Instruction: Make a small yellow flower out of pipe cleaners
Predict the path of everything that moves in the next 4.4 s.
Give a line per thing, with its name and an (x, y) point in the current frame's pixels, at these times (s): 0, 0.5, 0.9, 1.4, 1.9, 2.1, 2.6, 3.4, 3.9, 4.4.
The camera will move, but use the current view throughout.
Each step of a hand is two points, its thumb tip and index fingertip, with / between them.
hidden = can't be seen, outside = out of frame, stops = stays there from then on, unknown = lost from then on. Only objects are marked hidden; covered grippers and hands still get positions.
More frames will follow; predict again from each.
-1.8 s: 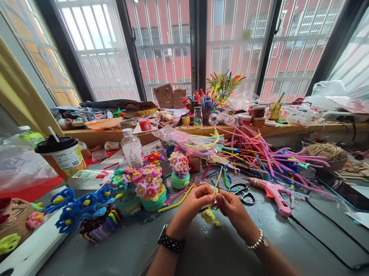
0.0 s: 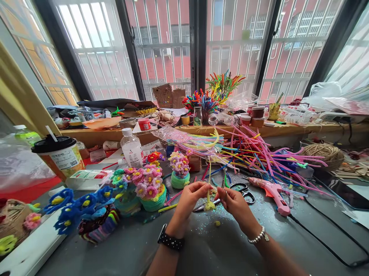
small yellow pipe cleaner flower: (209, 205) (206, 209) (208, 213) (208, 211) (205, 208) (207, 210) (213, 213) (224, 208) stops
string of pearl beads: hidden hidden hidden hidden hidden (178, 238) (178, 238) (178, 238) (178, 238) (177, 272)
wooden-handled awl: (223, 186) (214, 193) (216, 192) (216, 192) (220, 189) (229, 184) (230, 184) (241, 178) (241, 179) (210, 190)
left hand: (211, 186)/(212, 190) (212, 188)/(211, 193) (217, 193)/(213, 199) (215, 192)/(212, 199) (214, 189)/(212, 196) (217, 192)/(214, 199) (222, 197)/(217, 204) (219, 197)/(220, 205) (218, 196)/(218, 206) (220, 199)/(219, 207)
right hand: (218, 188)/(215, 202) (215, 204)/(218, 214) (213, 199)/(215, 213) (211, 199)/(217, 213) (213, 195)/(219, 208) (220, 187)/(220, 197) (224, 183)/(223, 193) (239, 175)/(240, 181) (241, 181)/(236, 177) (147, 241)/(139, 241)

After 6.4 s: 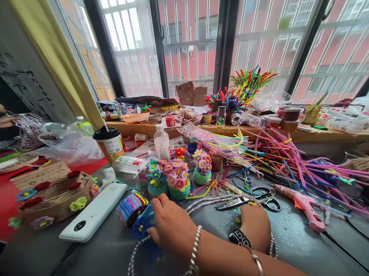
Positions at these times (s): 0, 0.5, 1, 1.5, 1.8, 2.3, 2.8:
string of pearl beads: (193, 205) (200, 204) (210, 203) (233, 179) (250, 181) (245, 185) (248, 184)
striped pot of blue pipe cleaner flowers: (138, 215) (141, 221) (141, 221) (141, 221) (148, 212) (141, 204) (135, 196)

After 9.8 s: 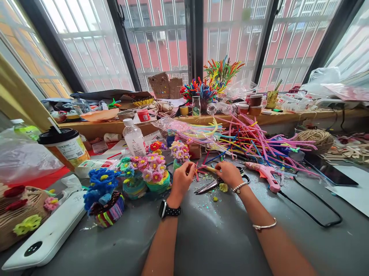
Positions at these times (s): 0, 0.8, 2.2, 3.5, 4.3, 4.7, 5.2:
small yellow pipe cleaner flower: (224, 187) (224, 187) (215, 171) (203, 169) (195, 163) stops
left hand: (195, 166)/(197, 168) (194, 170)/(196, 166) (206, 173)/(205, 170) (202, 172)/(203, 176) (196, 165)/(197, 168) stops
right hand: (217, 170)/(217, 171) (216, 172)/(213, 169) (218, 175)/(217, 177) (211, 168)/(210, 170) (215, 169)/(214, 169) (211, 164)/(209, 160) unknown

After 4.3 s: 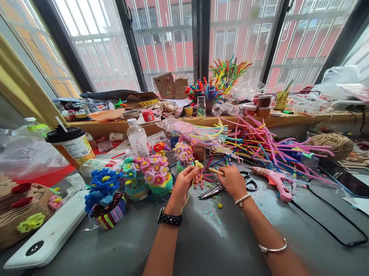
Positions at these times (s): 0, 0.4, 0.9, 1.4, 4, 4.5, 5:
small yellow pipe cleaner flower: (198, 165) (196, 164) (196, 166) (198, 165) (209, 186) stops
right hand: (219, 173)/(218, 172) (215, 167)/(214, 163) unknown

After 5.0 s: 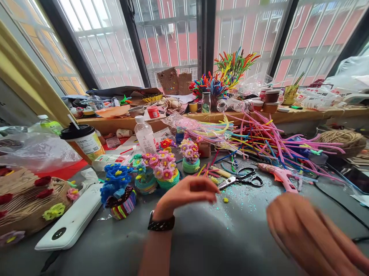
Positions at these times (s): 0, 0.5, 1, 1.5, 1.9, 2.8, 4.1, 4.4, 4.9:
small yellow pipe cleaner flower: (214, 181) (212, 181) (212, 169) (208, 172) (203, 163) (195, 163) (187, 158) (191, 159) (197, 163)
left hand: (206, 207)/(209, 200) (211, 185)/(209, 182) (209, 175)/(210, 174) (208, 174)/(209, 175) (202, 170)/(203, 170) (197, 169)/(197, 175) (194, 165)/(196, 166) (194, 166)/(197, 169) (198, 169)/(201, 169)

